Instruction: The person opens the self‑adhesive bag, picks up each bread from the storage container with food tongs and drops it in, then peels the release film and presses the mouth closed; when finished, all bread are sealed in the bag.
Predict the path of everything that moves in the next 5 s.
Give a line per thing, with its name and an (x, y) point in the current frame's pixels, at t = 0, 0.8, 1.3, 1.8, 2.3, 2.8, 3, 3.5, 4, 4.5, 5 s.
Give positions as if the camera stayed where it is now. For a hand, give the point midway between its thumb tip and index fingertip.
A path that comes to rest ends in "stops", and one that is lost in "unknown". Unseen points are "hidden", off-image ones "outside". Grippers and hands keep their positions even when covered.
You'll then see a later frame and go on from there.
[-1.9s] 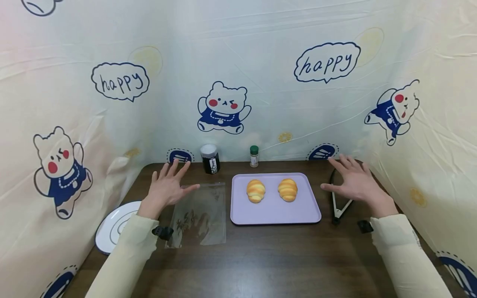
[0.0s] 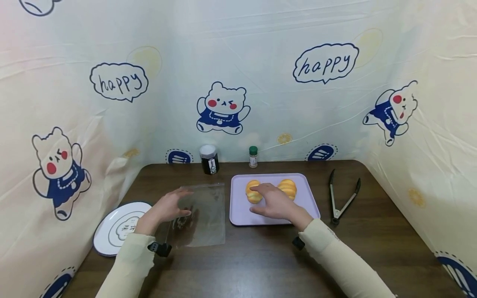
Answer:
clear plastic bag: (198, 215) (198, 215) (201, 216) (202, 218) (202, 219) (199, 215) (199, 217) (202, 217) (210, 216) (217, 216) (219, 226)
left hand: (184, 203) (183, 206) (181, 209) (181, 212) (181, 214) (178, 209) (179, 205) (184, 200) (198, 197) (207, 199) (217, 201)
right hand: (243, 200) (223, 210) (218, 220) (216, 225) (216, 227) (218, 222) (221, 218) (232, 201) (237, 198) stops

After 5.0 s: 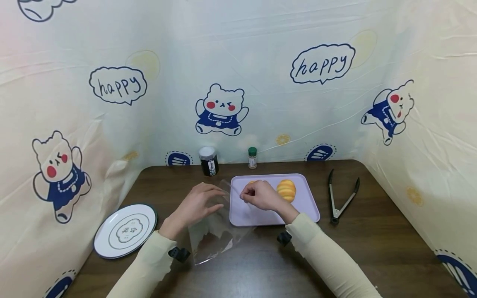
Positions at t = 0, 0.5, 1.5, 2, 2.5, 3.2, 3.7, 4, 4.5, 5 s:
clear plastic bag: (218, 227) (221, 227) (215, 217) (214, 212) (213, 196) (215, 209) (215, 201) (213, 207) (213, 210) (213, 217)
left hand: (216, 202) (228, 201) (225, 200) (220, 201) (215, 195) (219, 199) (217, 199) (221, 199) (224, 201) (224, 202)

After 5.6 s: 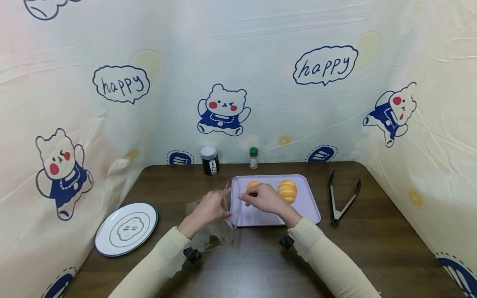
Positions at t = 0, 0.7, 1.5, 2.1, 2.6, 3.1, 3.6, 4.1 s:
clear plastic bag: (213, 218) (215, 212) (216, 208) (214, 211) stops
right hand: (235, 201) (238, 201) (238, 201) (240, 200) (251, 195) (286, 187) (315, 193) (332, 201)

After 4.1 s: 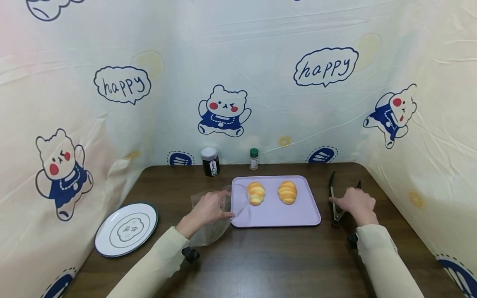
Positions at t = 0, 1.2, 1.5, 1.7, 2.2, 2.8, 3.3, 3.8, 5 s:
black-tipped metal tongs: (344, 199) (340, 192) (340, 191) (340, 190) (337, 182) (306, 183) (291, 194) (283, 199) (288, 192)
right hand: (333, 202) (339, 206) (340, 202) (340, 202) (337, 189) (308, 188) (290, 197) (283, 201) (289, 196)

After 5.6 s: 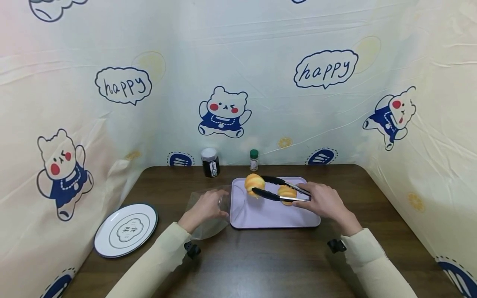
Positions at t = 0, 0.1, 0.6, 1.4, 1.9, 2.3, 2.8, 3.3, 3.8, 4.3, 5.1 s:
black-tipped metal tongs: (288, 191) (288, 191) (279, 191) (269, 203) (269, 206) (269, 207) (268, 207) stops
golden striped bread roll: (254, 185) (253, 185) (242, 185) (236, 202) (237, 206) (236, 207) (238, 207) (236, 212) (235, 213) (235, 212) (234, 209)
right hand: (289, 195) (289, 195) (281, 196) (274, 206) (275, 208) (272, 209) (272, 210) (270, 210) stops

